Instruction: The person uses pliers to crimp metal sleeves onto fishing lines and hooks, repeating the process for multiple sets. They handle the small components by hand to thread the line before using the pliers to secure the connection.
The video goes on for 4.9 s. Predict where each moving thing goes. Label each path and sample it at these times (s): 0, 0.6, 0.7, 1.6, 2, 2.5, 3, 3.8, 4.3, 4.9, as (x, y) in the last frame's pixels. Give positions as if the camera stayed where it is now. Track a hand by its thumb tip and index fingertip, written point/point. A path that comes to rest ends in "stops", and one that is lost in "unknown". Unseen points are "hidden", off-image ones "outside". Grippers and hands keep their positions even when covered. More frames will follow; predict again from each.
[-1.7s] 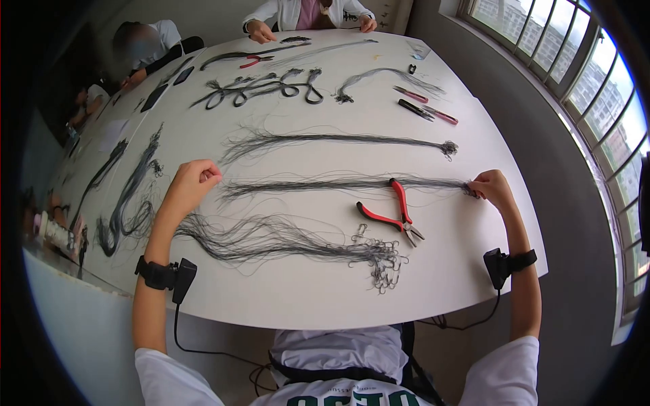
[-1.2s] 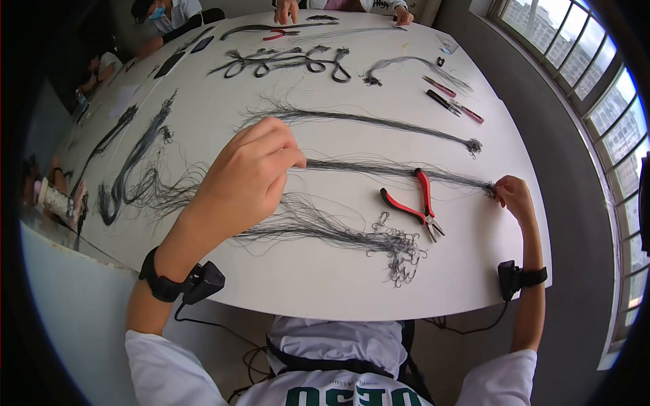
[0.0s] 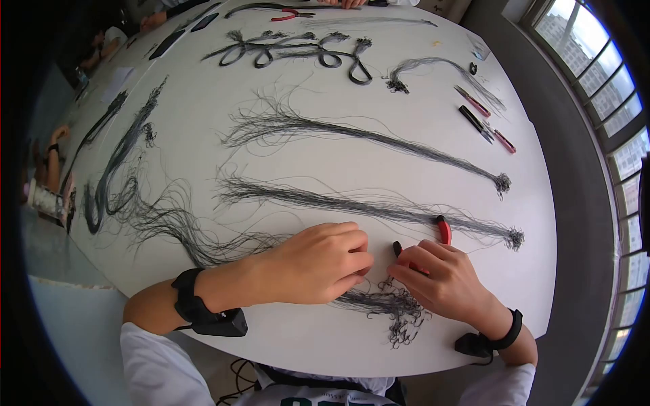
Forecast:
left hand: (357, 279)/(357, 270) (367, 269)/(369, 265) (369, 267)/(371, 262) stops
right hand: (409, 279)/(402, 272) (392, 273)/(390, 263) (395, 272)/(392, 256) (395, 274)/(393, 267) (396, 273)/(396, 267) (397, 274)/(394, 264) (395, 276)/(396, 272) (397, 274)/(394, 263) (398, 278)/(401, 273) (393, 277)/(397, 269)

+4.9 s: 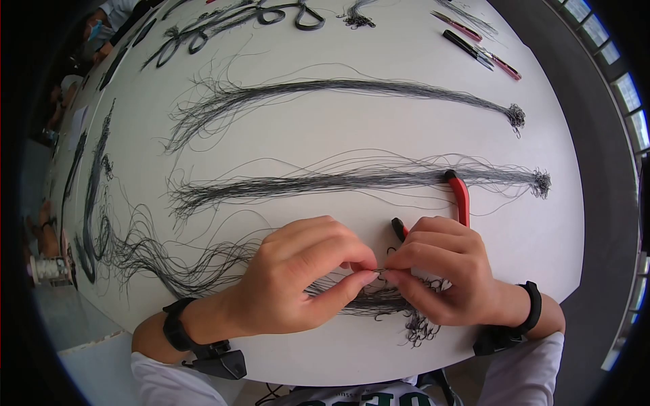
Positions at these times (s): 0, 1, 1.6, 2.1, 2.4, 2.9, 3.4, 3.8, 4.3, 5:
left hand: (357, 269)/(364, 265) (360, 276)/(368, 273) (357, 270)/(366, 269) (358, 273)/(367, 272) (361, 274)/(369, 271) (368, 278)/(372, 268) (361, 275)/(371, 269) (362, 281)/(370, 273) (365, 278)/(367, 271) (368, 280)/(370, 273)
right hand: (396, 274)/(400, 266) (390, 278)/(390, 274) (393, 283)/(399, 278) (387, 292)/(390, 287) (385, 283)/(390, 275) (395, 286)/(392, 298) (400, 276)/(395, 306) (393, 284)/(391, 288) (393, 286)/(391, 285) (393, 281)/(389, 274)

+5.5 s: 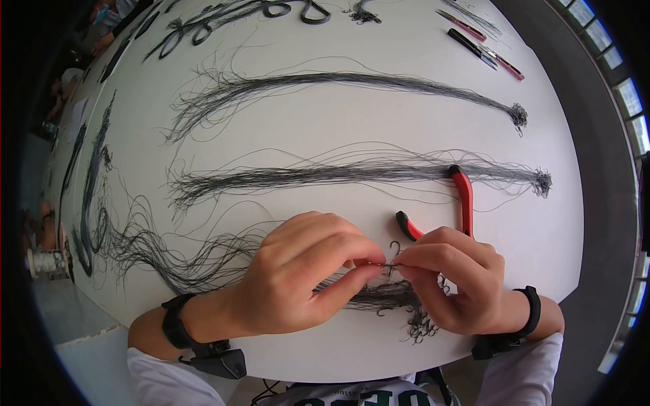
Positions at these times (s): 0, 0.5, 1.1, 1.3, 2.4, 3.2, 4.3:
left hand: (368, 267)/(373, 258) (366, 267)/(374, 261) (368, 268)/(375, 260) (367, 266)/(375, 260) (367, 270)/(371, 265) (371, 271)/(375, 260) (372, 280)/(383, 274)
right hand: (408, 267)/(405, 257) (402, 275)/(402, 267) (409, 271)/(399, 284) (409, 267)/(399, 287) (389, 284)/(395, 272) (402, 273)/(402, 269) (404, 283)/(395, 288)

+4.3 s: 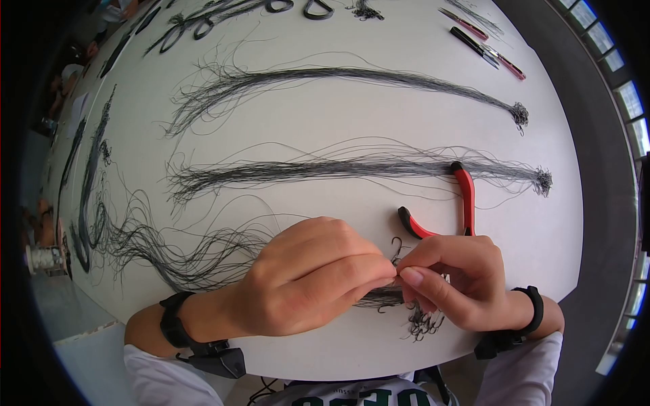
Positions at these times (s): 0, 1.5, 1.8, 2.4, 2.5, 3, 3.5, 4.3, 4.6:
single fishing hook with thin line: (396, 270) (395, 268) (396, 270) (393, 267) (392, 269) (389, 267) (429, 259) (336, 316) (317, 366)
left hand: (374, 276)/(387, 269) (364, 268)/(377, 265) (368, 268)/(383, 267) (364, 271)/(375, 264) (366, 273)/(373, 268) (363, 270)/(366, 269) (391, 326)/(394, 318) (316, 119)/(413, 140) (318, 113)/(413, 131)
right hand: (407, 278)/(398, 283) (409, 274)/(403, 270) (413, 265)/(394, 287) (395, 274)/(400, 255) (396, 272)/(401, 258) (409, 277)/(396, 279) (450, 253)/(439, 256) (362, 323)/(370, 319) (337, 366)/(336, 357)

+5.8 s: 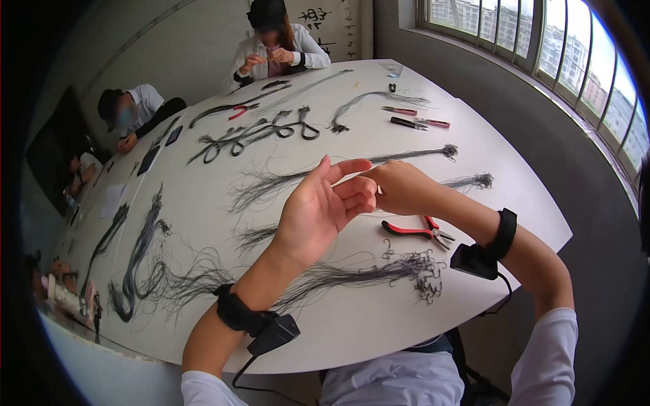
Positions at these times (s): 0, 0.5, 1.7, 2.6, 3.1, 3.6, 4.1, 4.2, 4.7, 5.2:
single fishing hook with thin line: (373, 183) (366, 151) (330, 254) (355, 230) (343, 231) (359, 215) (365, 227) (365, 228) (365, 232) (348, 220)
left hand: (328, 155)/(368, 165) (355, 173)/(376, 202) (295, 116)/(329, 103) (283, 97)/(310, 88) (323, 138)/(338, 149) (358, 206)/(358, 233) (360, 227)/(361, 234) (360, 226)/(363, 232) (355, 234)/(360, 236) (345, 227)/(347, 230)
right hand: (370, 199)/(362, 199) (377, 156)/(372, 156) (343, 257)/(342, 254) (359, 237)/(359, 246) (359, 230)/(358, 233) (388, 222)/(374, 216) (390, 225)/(379, 224) (391, 230)/(376, 222) (385, 227)/(374, 224) (405, 236)/(409, 225)

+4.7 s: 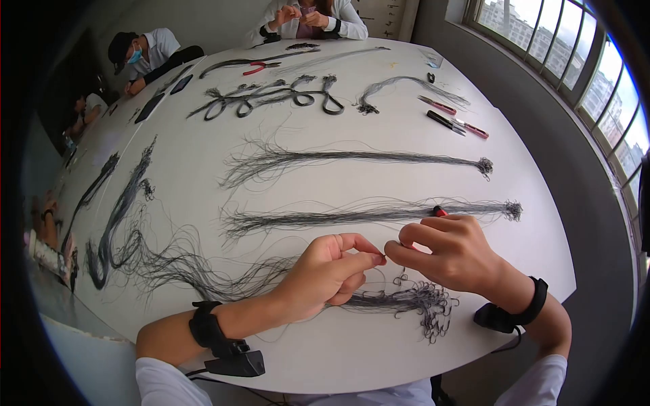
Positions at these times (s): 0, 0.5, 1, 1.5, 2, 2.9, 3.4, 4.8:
red and black needle-nose pliers: (439, 212) (439, 212) (447, 258) (454, 267) (425, 253) (386, 229) (395, 229) (395, 228)
single fishing hook with thin line: (385, 256) (366, 235) (362, 233) (353, 231) (352, 229) (354, 222) (357, 219) (357, 217)
left hand: (372, 256)/(377, 258) (361, 244)/(361, 246) (358, 239)/(359, 240) (348, 236)/(348, 239) (348, 235)/(349, 235) (346, 227)/(349, 226) (351, 225)/(353, 226) (346, 235)/(350, 236)
right hand: (409, 253)/(398, 250) (425, 263)/(435, 253) (445, 243)/(431, 233) (457, 244)/(451, 245) (428, 267)/(426, 261) (394, 239)/(409, 219) (397, 241)/(396, 221) (400, 230)/(401, 218)

